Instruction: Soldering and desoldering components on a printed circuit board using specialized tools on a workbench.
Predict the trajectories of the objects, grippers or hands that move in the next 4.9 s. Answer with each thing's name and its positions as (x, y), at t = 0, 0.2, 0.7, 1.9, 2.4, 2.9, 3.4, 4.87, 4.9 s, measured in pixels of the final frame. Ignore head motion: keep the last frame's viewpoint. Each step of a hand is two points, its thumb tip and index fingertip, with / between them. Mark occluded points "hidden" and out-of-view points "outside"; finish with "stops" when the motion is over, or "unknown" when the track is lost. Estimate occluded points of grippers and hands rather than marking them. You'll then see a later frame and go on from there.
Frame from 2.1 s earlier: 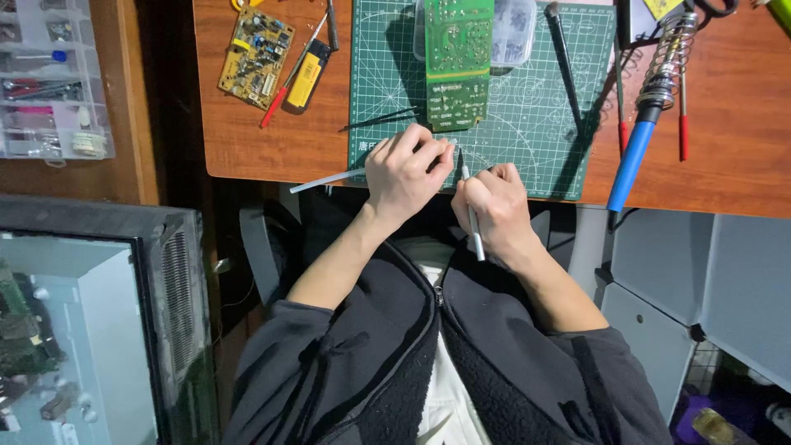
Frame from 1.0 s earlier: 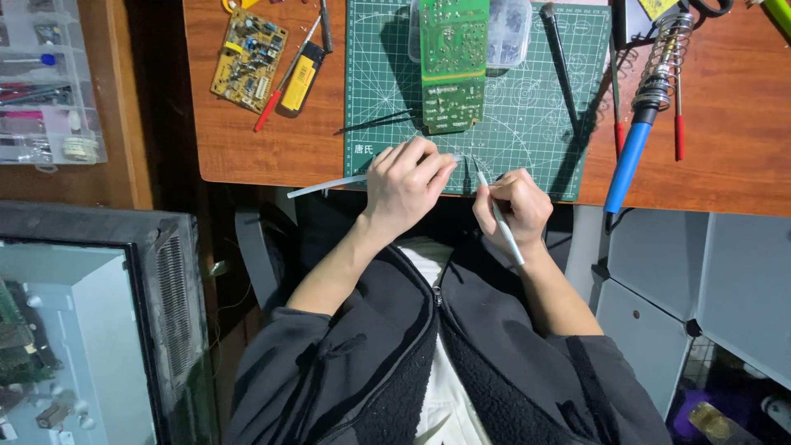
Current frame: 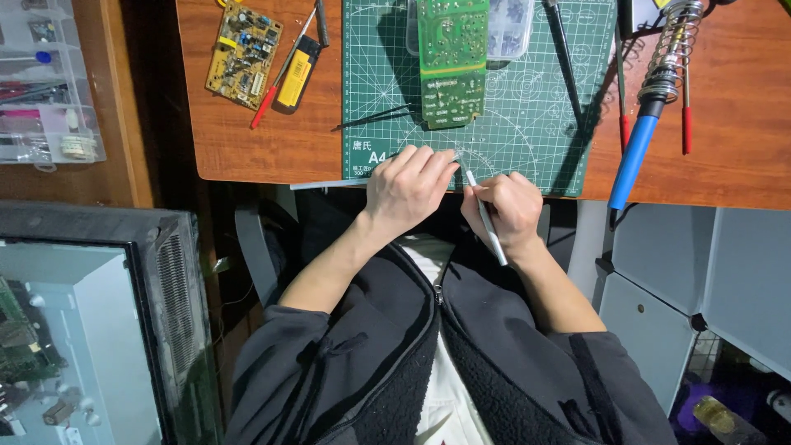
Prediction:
left hand: (456, 163)/(450, 159) (453, 163)/(445, 161) (454, 163)/(442, 166) (447, 162)/(434, 178) (445, 162)/(435, 180) (446, 165)/(435, 183) (449, 167)/(436, 184) (440, 165)/(432, 185) (439, 165)/(432, 186)

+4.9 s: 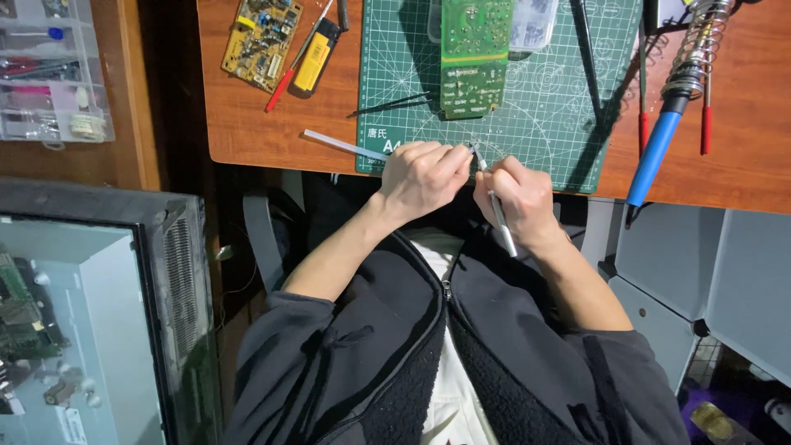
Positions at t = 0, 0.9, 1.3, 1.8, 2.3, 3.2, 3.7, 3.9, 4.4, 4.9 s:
silver craft knife: (493, 203) (495, 204) (494, 205) (503, 203) (506, 203) (513, 206) (514, 203) (510, 202) (503, 202) (496, 203)
translucent white strip: (386, 157) (382, 158) (383, 157) (366, 160) (385, 162) (391, 161) stops
left hand: (458, 155)/(450, 175) (463, 157)/(451, 158) (464, 155)/(452, 156) (449, 151)/(438, 156) (470, 150)/(465, 151) (470, 151)/(461, 164) (469, 153)/(460, 163) (469, 153)/(460, 165) stops

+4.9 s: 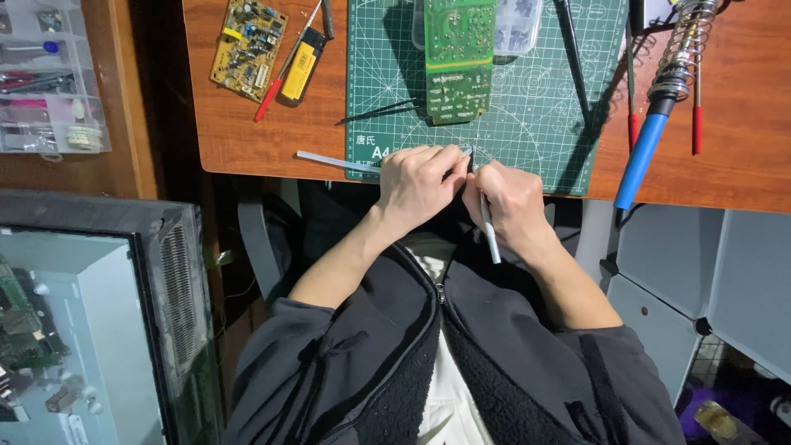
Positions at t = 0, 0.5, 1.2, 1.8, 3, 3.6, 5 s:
silver craft knife: (484, 208) (493, 208) (516, 194) (522, 199) (530, 136) stops
translucent white strip: (381, 169) (381, 167) (382, 173) (385, 170) (344, 145) stops
blue-handled soldering iron: (658, 112) (658, 112) (658, 112) (658, 112) (658, 112) (658, 112) (532, 110)
left hand: (461, 162)/(447, 175) (459, 155)/(448, 170) (463, 151)/(456, 162) (466, 150)/(458, 159) (416, 131)/(422, 129) (423, 139)/(421, 139) (423, 116)/(419, 82)
right hand: (478, 174)/(487, 196) (486, 180)/(492, 200) (516, 158)/(517, 179) (515, 167)/(515, 177) (584, 116)/(590, 92) (618, 121)/(734, 103) (537, 129)/(542, 113)

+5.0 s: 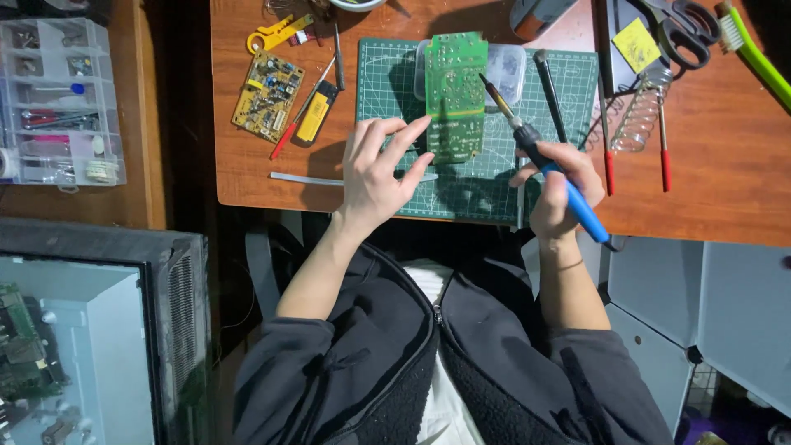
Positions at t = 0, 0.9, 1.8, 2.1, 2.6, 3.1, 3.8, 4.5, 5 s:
blue-handled soldering iron: (534, 146) (565, 199) (553, 194) (555, 191) (548, 164) stops
left hand: (433, 151)/(431, 121) (416, 145)/(423, 127) (454, 177)/(457, 167) (458, 186)/(470, 165) (456, 172)/(457, 165) (443, 162)/(455, 166) (446, 165)/(457, 170) (448, 166)/(458, 169) (456, 163)/(459, 163)
right hand: (539, 165)/(543, 150) (584, 194)/(573, 190) (570, 212)/(567, 190) (571, 207)/(573, 190) (526, 174)/(557, 159) (550, 175)/(564, 165) (554, 171)/(562, 163) stops

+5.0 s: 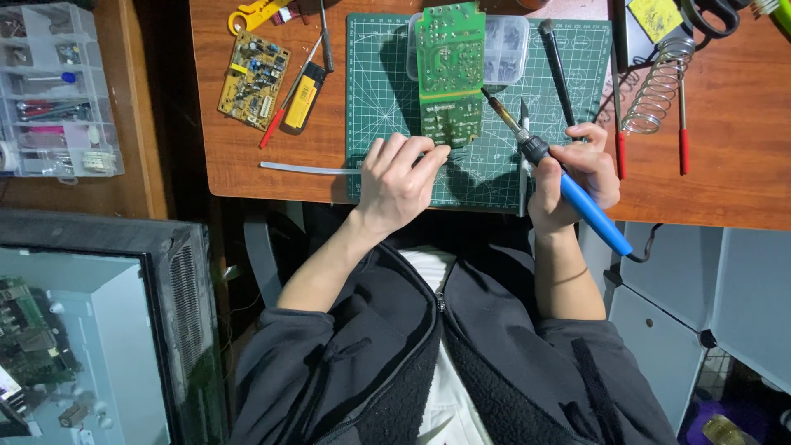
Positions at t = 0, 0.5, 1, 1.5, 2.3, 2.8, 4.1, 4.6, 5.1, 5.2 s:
blue-handled soldering iron: (539, 156) (538, 155) (539, 156) (534, 168) stops
left hand: (443, 154)/(446, 154) (444, 156)/(449, 154) (435, 140)/(446, 136) (435, 121)/(447, 113) (441, 119)/(451, 109) stops
right hand: (541, 157)/(549, 152) (543, 153)/(549, 150) (543, 156)/(550, 155) (535, 158)/(542, 168) (547, 157)/(545, 172) (545, 154)/(546, 173) stops

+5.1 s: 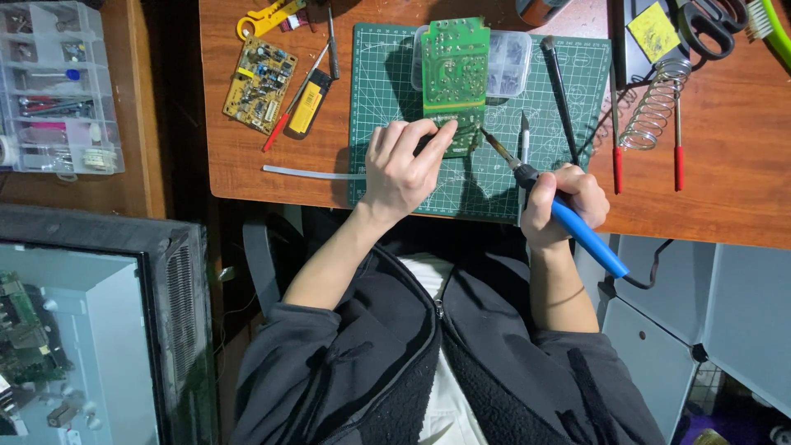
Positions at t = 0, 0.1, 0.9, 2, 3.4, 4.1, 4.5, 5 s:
left hand: (446, 136)/(457, 122) (445, 136)/(456, 120) (415, 133)/(422, 117) (450, 149)/(424, 90) (451, 150)/(436, 96) stops

